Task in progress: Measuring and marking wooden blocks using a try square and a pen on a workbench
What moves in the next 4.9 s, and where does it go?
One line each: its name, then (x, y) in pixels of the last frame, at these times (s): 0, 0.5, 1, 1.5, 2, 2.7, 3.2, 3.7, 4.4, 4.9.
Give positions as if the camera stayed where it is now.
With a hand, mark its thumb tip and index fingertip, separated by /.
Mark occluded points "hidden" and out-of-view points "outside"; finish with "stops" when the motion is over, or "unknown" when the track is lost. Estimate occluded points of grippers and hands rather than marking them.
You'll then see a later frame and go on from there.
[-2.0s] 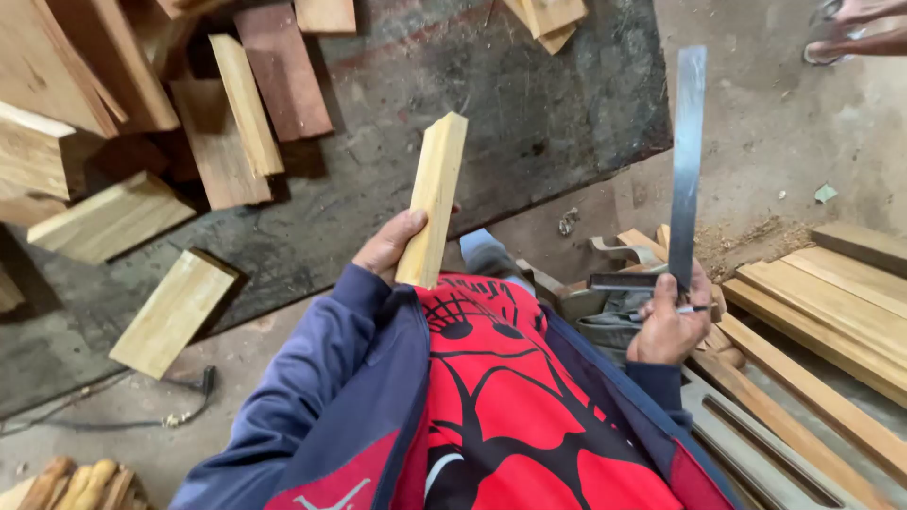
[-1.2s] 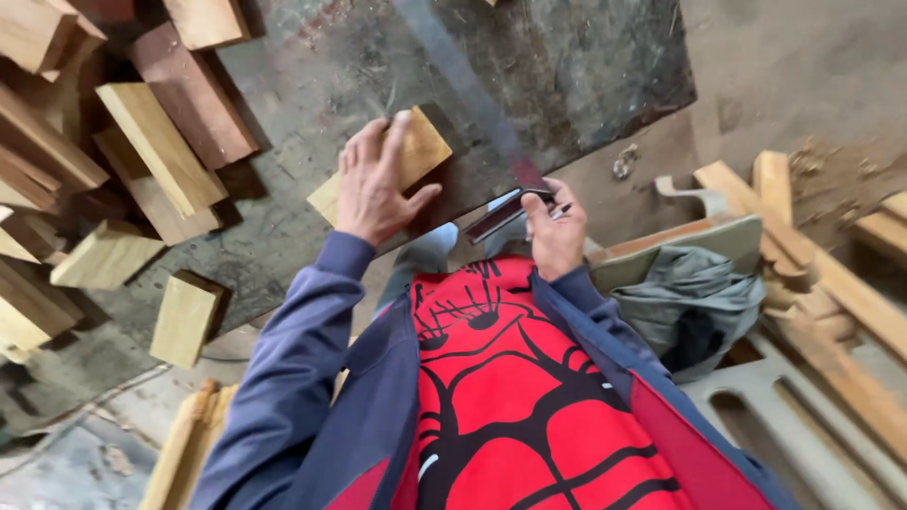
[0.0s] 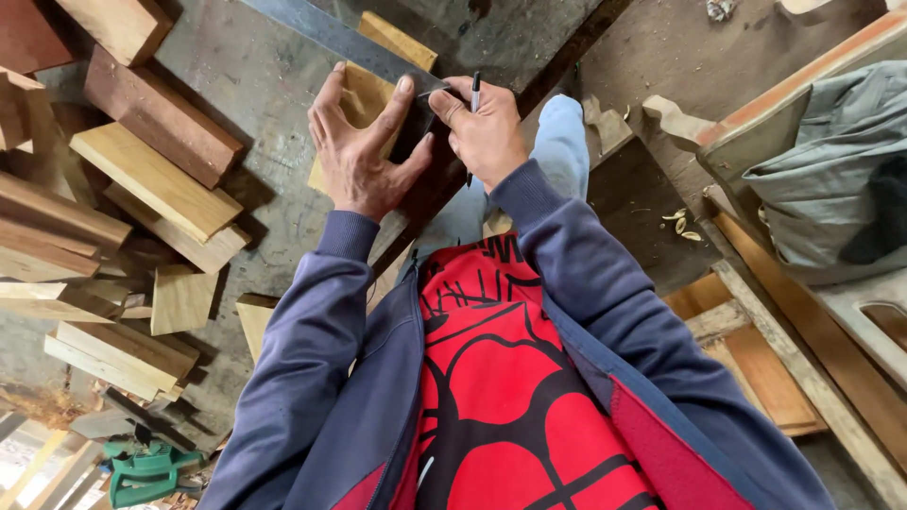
steel try square with black handle: (357, 51) (358, 49) (357, 48) (357, 49) (355, 49) (357, 52) (307, 32) (307, 31) (311, 22) outside
ballpoint pen with black ends: (475, 108) (473, 109) (474, 109) (474, 109) (473, 108) (473, 110) (407, 18) (351, 49) (471, 38) outside
left hand: (427, 128)/(406, 82) (421, 132)/(403, 81) (424, 131)/(406, 82) (425, 133)/(404, 85) (427, 135)/(401, 83) (425, 133)/(399, 85) (405, 146)/(384, 87) (412, 141)/(382, 85) (426, 138)/(391, 81) (402, 130)/(395, 131)
right hand: (432, 92)/(433, 108) (429, 96)/(430, 112) (430, 93)/(442, 118) (431, 94)/(430, 110) (431, 93)/(433, 113) (429, 94)/(427, 105) (369, 2)/outside (351, 59)/(324, 55) (435, 45)/(446, 76) outside/(484, 3)

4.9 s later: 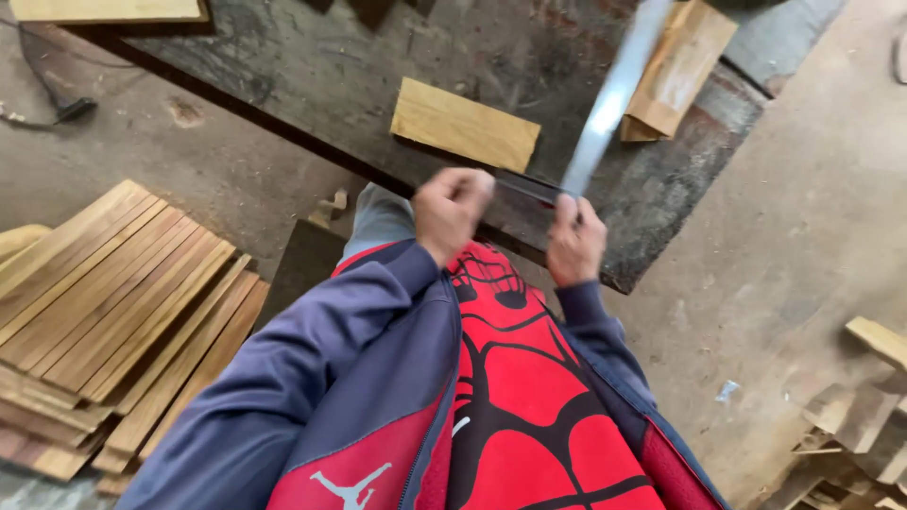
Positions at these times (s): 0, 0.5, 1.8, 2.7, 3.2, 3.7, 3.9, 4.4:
pale yellow wooden block: (465, 126) (484, 100) (474, 154) (486, 143) stops
steel try square with black handle: (607, 111) (793, 321) (505, 180) (545, 118) stops
ballpoint pen with black ends: (619, 300) (736, 429) (561, 201) (582, 136) (580, 139) (582, 139) (581, 139) hidden
left hand: (489, 185)/(484, 177) (514, 135)/(479, 93) (488, 139)/(493, 112) (513, 86)/(518, 83) stops
right hand: (569, 196)/(557, 216) (756, 390)/(745, 373) (527, 186)/(533, 184) (560, 116)/(560, 114) (561, 120)/(559, 117) (565, 118)/(562, 117) (565, 118)/(562, 117) (560, 119)/(570, 115)

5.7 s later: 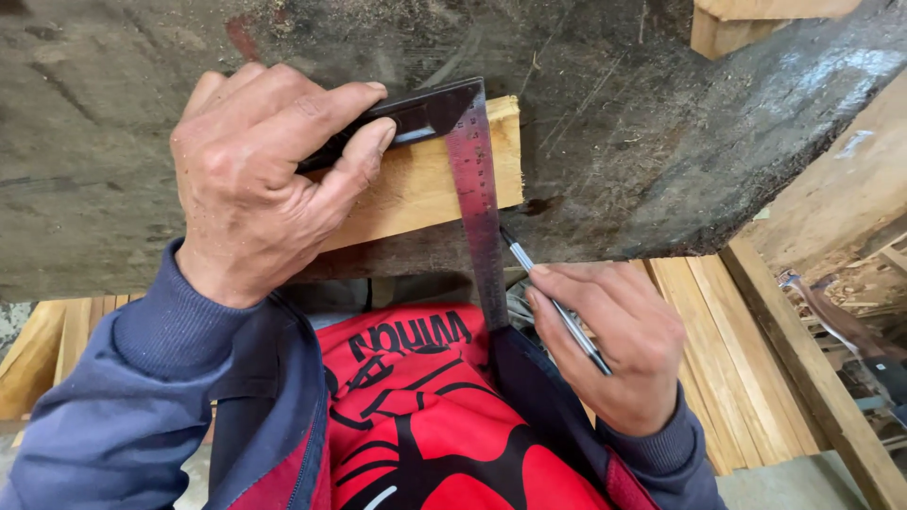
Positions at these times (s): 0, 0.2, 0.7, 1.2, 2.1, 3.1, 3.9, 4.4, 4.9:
pale yellow wooden block: (385, 181) (382, 181) (366, 188) stops
steel try square with black handle: (475, 184) (491, 198) (851, 356) (667, 190) (713, 134) (763, 117) (746, 117) (743, 113) (636, 260)
ballpoint pen with black ends: (554, 300) (630, 343) (767, 411) (790, 182) outside (663, 200) (646, 188) (644, 186) (839, 311)
left hand: (384, 110)/(378, 97) (385, 159)/(381, 146) (601, 444)/(614, 411) (610, 205)/(642, 180) (572, 158)/(622, 141) (580, 160)/(611, 201) (575, 155)/(608, 202) (568, 158)/(608, 199) (516, 252)/(557, 265)
right hand: (534, 295)/(533, 279) (623, 299)/(585, 338) (758, 378)/(725, 346) (728, 175)/(762, 229) outside/(904, 33) (572, 155)/(611, 186) (559, 141)/(601, 185) (556, 138)/(600, 185) (804, 252)/(830, 172)

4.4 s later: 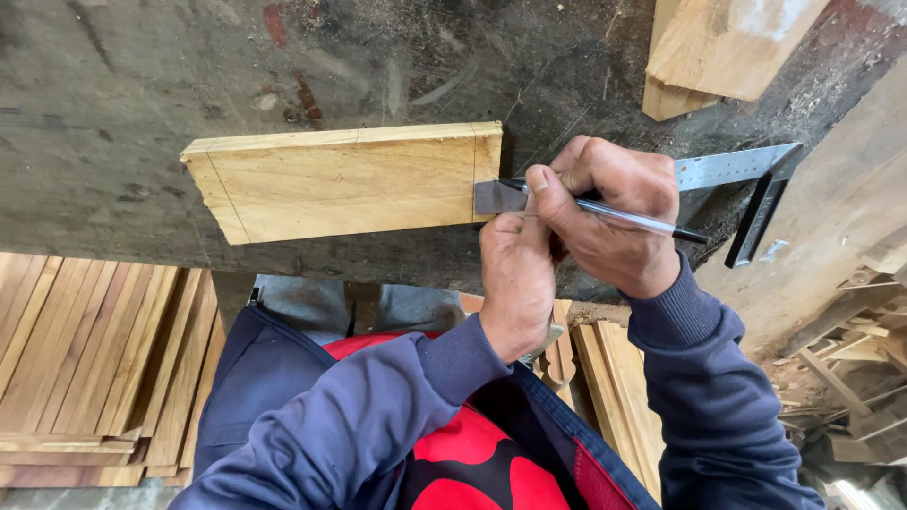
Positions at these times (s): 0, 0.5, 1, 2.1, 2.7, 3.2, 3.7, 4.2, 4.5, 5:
steel try square with black handle: (683, 174) (594, 271) (437, 70) (455, 68) (454, 72) (455, 71) (459, 64) (468, 73) (469, 80) (475, 76)
ballpoint pen with black ends: (604, 211) (757, 335) (524, 239) (509, 200) (507, 223) (509, 227) (516, 240) (525, 257) stops
left hand: (540, 195)/(571, 235) (492, 243)/(526, 267) (451, 315)/(473, 176) (418, 286)/(458, 217) (435, 288)/(461, 206) (430, 285)/(463, 202) (439, 274)/(473, 198) (448, 253)/(479, 194) (447, 245)/(474, 188) (460, 243)/(474, 182)
right hand: (534, 162)/(567, 207) (729, 280)/(747, 218) (450, 236)/(464, 234) (455, 199)/(467, 197) (453, 215)/(454, 208) (456, 217)/(457, 210) (462, 222)/(457, 214) (474, 240)/(470, 234) (473, 238)/(469, 233) (487, 232)/(473, 224)

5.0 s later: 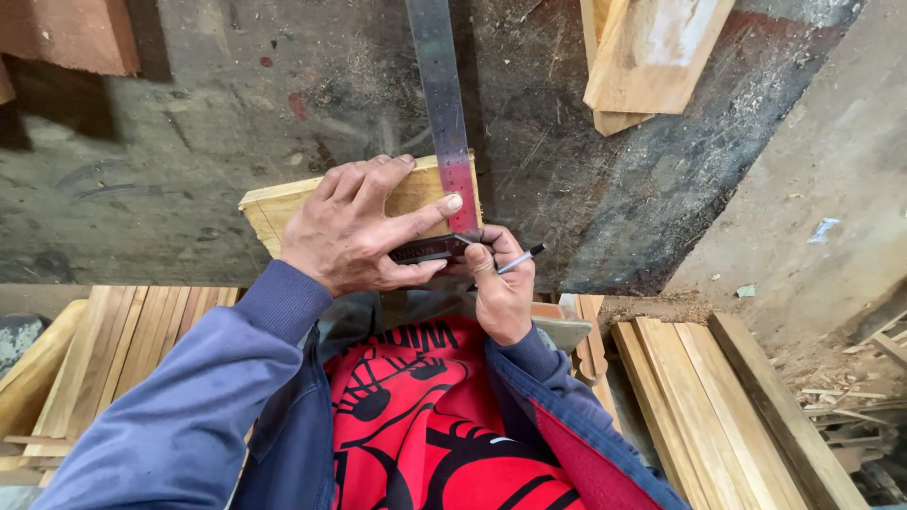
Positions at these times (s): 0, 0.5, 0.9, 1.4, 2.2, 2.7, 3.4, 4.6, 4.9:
pale yellow wooden block: (363, 208) (363, 208) (363, 208) (363, 208) (363, 208) (368, 209) (381, 269) (373, 234) (348, 215)
steel try square with black handle: (445, 113) (447, 115) (449, 118) (450, 128) (452, 134) (608, 185) (731, 390) (701, 335) (692, 297)
ballpoint pen with black ends: (512, 265) (514, 264) (522, 270) (501, 235) (520, 307) (595, 343) outside (613, 439) (620, 417)
left hand: (445, 254)/(449, 203) (449, 253)/(452, 202) (446, 255)/(453, 204) (444, 257)/(451, 200) (448, 257)/(454, 204) (404, 260)/(367, 151) (365, 328)/(381, 263) (360, 283)/(326, 224) (309, 257)/(330, 232)
right hand: (473, 242)/(463, 236) (474, 242)/(464, 237) (488, 245)/(479, 236) (465, 210)/(475, 198) (491, 276)/(494, 275) (580, 296)/(571, 285) (719, 452)/(708, 427) (570, 400)/(590, 392) (589, 390)/(595, 372)

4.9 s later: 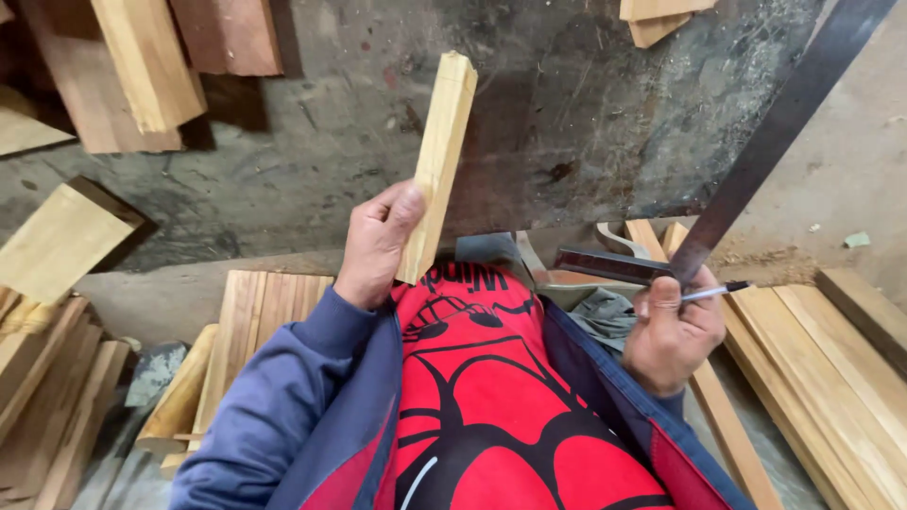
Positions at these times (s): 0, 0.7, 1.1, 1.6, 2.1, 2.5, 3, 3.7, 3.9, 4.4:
pale yellow wooden block: (437, 167) (457, 143) (456, 143) (453, 122) (445, 123) stops
steel try square with black handle: (751, 167) (604, 96) (551, 101) (465, 90) (496, 94) (500, 100) (500, 100) (493, 85) (489, 84) (475, 54)
ballpoint pen with black ends: (701, 293) (646, 197) (611, 187) (536, 169) (552, 150) (553, 150) (551, 150) (548, 150) (550, 151) (635, 142)
left hand: (417, 191)/(427, 176) (453, 168)/(453, 131) (460, 180)/(458, 133) (464, 186)/(453, 111) (507, 169)/(515, 130) (509, 169)/(512, 129) (507, 165)/(514, 130) (503, 166)/(513, 127) (502, 166)/(511, 127) (501, 165)/(504, 128)
right hand: (667, 274)/(671, 261) (616, 196)/(616, 171) (585, 191)/(585, 169) (512, 178)/(527, 155) (524, 150)/(522, 153) (527, 148)/(525, 153) (523, 150)/(519, 150) (523, 148)/(520, 150) (522, 149)/(519, 152) (627, 121)/(594, 127)

